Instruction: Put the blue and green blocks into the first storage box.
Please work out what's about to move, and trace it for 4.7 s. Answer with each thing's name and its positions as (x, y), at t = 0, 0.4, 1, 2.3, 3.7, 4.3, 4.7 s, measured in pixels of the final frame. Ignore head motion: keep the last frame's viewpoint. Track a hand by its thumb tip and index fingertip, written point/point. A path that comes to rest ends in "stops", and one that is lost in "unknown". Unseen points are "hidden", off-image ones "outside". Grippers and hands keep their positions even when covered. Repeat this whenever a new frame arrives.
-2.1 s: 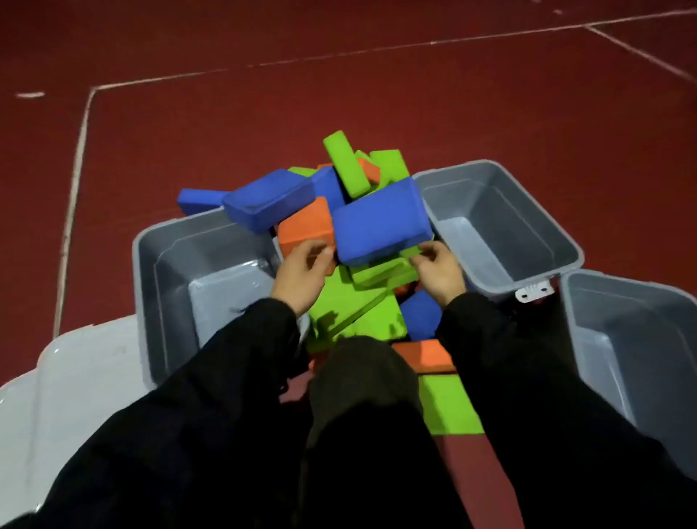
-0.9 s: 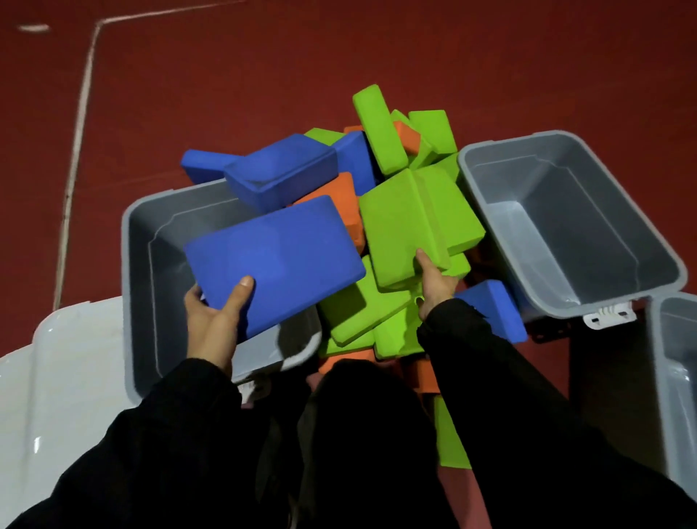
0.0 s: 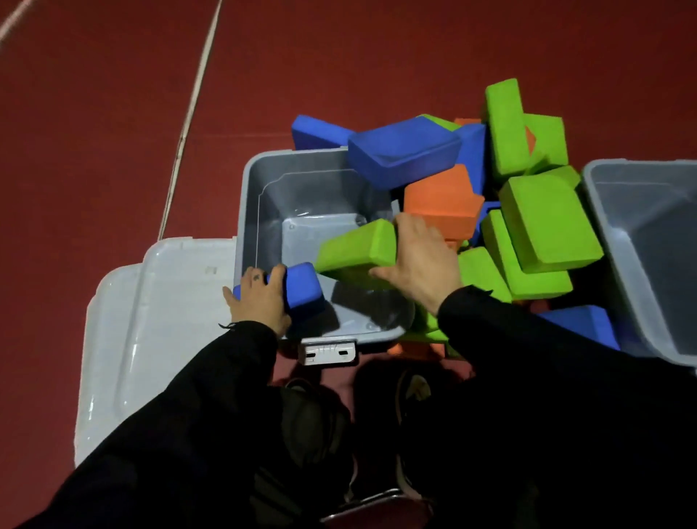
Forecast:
blue foam block: (292, 290) (300, 308) (303, 315) (293, 307) hidden hidden (303, 313)
green foam block: (357, 253) (347, 287) (357, 306) stops
blue foam block: (404, 152) (404, 152) (404, 152) (404, 152) (404, 152) (379, 157) (264, 214)
orange foam block: (443, 202) (443, 202) (443, 202) (443, 202) (443, 208) (459, 212) (407, 181)
left hand: (284, 318)/(282, 272) (294, 332)/(296, 287) (300, 333)/(298, 302) (319, 314)/(314, 293) (404, 187)/(368, 184) (375, 168)/(358, 177) (279, 245)/(229, 234)
right hand: (370, 273)/(396, 230) (353, 299)/(359, 267) (353, 331)/(351, 290) (331, 311)/(338, 289) (473, 214)/(463, 235) (485, 205)/(486, 233) (416, 202)/(456, 182)

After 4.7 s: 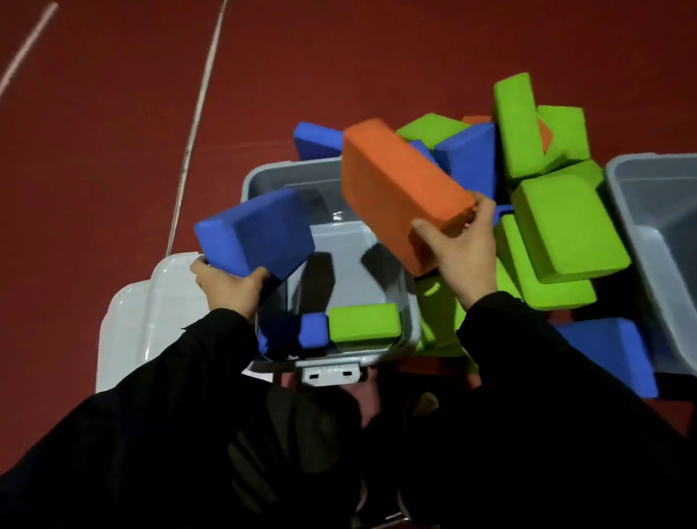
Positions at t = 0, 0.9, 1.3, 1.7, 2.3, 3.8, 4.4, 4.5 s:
blue foam block: (256, 236) (290, 303) (295, 301) stops
orange foam block: (405, 196) (357, 274) (363, 292) (362, 290) stops
green foam block: (446, 305) (446, 305) (446, 305) (446, 305) (446, 305) (474, 298) (515, 320) (525, 317)
blue foam block: (608, 352) (608, 352) (608, 352) (608, 352) (608, 352) (575, 350) (611, 346) (628, 351)
left hand: (271, 269)/(221, 259) (284, 322)/(285, 281) (299, 328)/(299, 280) (313, 318)/(312, 277) (391, 289)/(393, 266) (458, 329)/(438, 347) (503, 335)/(462, 334) (513, 338)/(459, 317)
right hand: (413, 222)/(456, 198) (339, 288)/(336, 260) (323, 309)/(339, 277) (326, 309)/(336, 278) (485, 264)/(490, 258) (571, 377)/(608, 370) (604, 372)/(677, 364) (620, 377)/(693, 364)

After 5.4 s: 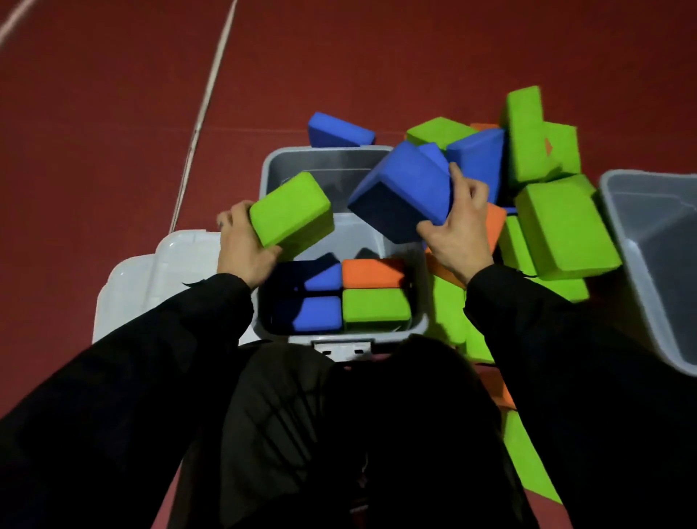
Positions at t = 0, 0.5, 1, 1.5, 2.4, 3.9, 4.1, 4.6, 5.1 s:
green foam block: (292, 214) (310, 234) (312, 244) stops
blue foam block: (401, 192) (373, 198) (367, 236) (363, 245) stops
orange foam block: (490, 227) (490, 227) (490, 227) (490, 227) (490, 227) (477, 237) (470, 217) (300, 177) (309, 199)
green foam block: (566, 228) (566, 228) (566, 228) (566, 228) (566, 228) (581, 242) (594, 236) (442, 159) (372, 174)
left hand: (274, 254)/(253, 211) (288, 258)/(291, 215) (293, 267)/(289, 223) (305, 268)/(301, 229) (460, 298)/(462, 286) (484, 250)/(446, 253) (472, 228)/(431, 234) (303, 189)/(264, 176) (295, 216)/(295, 175)
right hand: (424, 225)/(452, 173) (394, 220)/(397, 181) (395, 250)/(385, 222) (369, 261)/(370, 239) (531, 314)/(524, 312) (591, 255)/(578, 265) (606, 257)/(599, 263) (453, 174)/(491, 165) (392, 201)/(412, 152)

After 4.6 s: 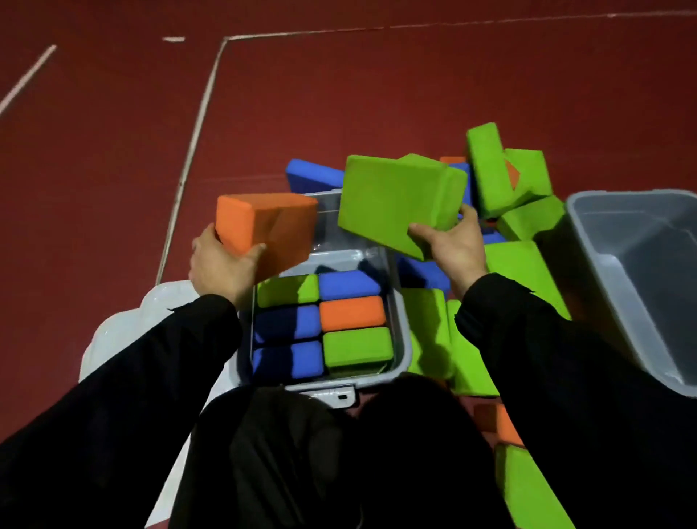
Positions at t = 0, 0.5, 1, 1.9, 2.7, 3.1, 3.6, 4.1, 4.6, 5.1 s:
orange foam block: (267, 231) (282, 246) (285, 259) (289, 260) stops
green foam block: (401, 204) (342, 220) (340, 243) (345, 255) stops
green foam block: (528, 278) (528, 278) (528, 278) (528, 278) (528, 278) (528, 278) (528, 278) (528, 278) (525, 285) (486, 309)
left hand: (268, 245)/(232, 234) (270, 266)/(268, 226) (290, 276)/(282, 241) (307, 271)/(303, 250) (321, 276)/(318, 265) (420, 296)/(421, 290) (477, 361)/(471, 354) (457, 366)/(460, 361) (461, 362)/(455, 354) (488, 341)/(466, 339)
right hand: (408, 221)/(447, 206) (361, 244)/(375, 197) (366, 253)/(350, 219) (325, 277)/(340, 246) (384, 252)/(381, 246) (494, 310)/(491, 312) (529, 389)/(529, 392) (513, 342)/(529, 351) (523, 307)/(516, 320) (503, 370)/(493, 376)

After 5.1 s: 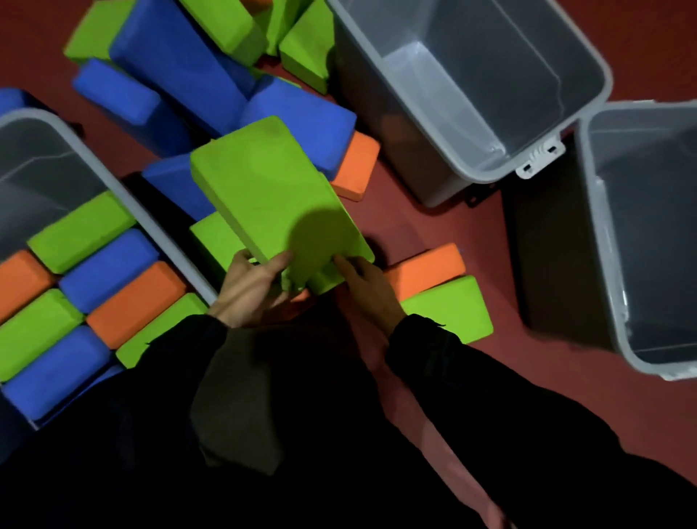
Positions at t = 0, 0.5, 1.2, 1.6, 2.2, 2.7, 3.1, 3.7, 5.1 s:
green foam block: (281, 204) (286, 220) outside outside outside outside outside outside outside
orange foam block: (423, 273) (425, 278) (288, 295) outside outside outside outside outside (19, 187)
left hand: (295, 247)/(282, 252) (277, 264)/(245, 254) outside outside outside outside outside outside (83, 408)/(46, 347)
right hand: (334, 261)/(335, 268) (373, 298)/(369, 286) (318, 273)/(336, 140) outside outside (2, 138)/outside outside (47, 196)/outside (115, 334)/(99, 296)

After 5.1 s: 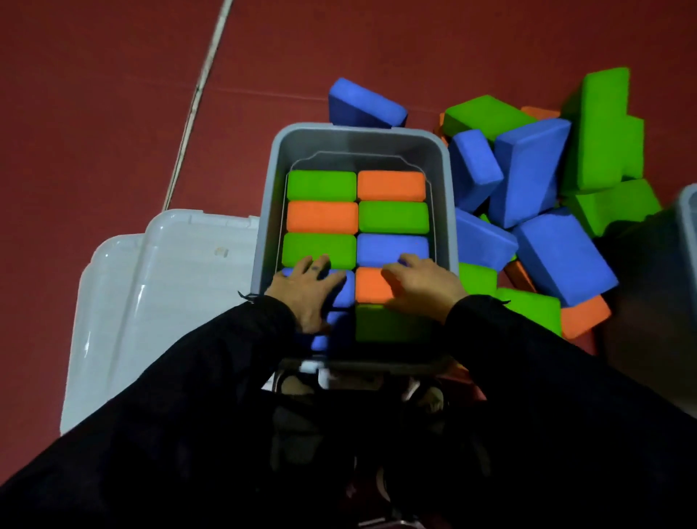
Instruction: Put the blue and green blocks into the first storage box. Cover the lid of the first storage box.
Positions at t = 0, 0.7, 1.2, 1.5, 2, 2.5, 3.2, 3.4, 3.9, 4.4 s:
white plastic box lid: (191, 289) (191, 289) (191, 289) (191, 289) (191, 289) (191, 289) (191, 289) (191, 289) (207, 319) (199, 318)
left hand: (330, 329)/(338, 273) (324, 334)/(323, 276) (317, 280)/(273, 271) (316, 280)/(290, 265) (325, 297)/(297, 256) (319, 277)/(300, 259) (154, 330)/(161, 339) (170, 348)/(174, 353) (140, 364)/(108, 362) (138, 376)/(118, 388)
right hand: (388, 303)/(389, 269) (410, 332)/(401, 276) (407, 273)/(434, 262) (408, 269)/(422, 256) (400, 288)/(414, 259) (400, 287)/(399, 277) (265, 269)/(257, 273) (263, 282)/(255, 285) (285, 306)/(275, 304) (284, 304)/(278, 297)

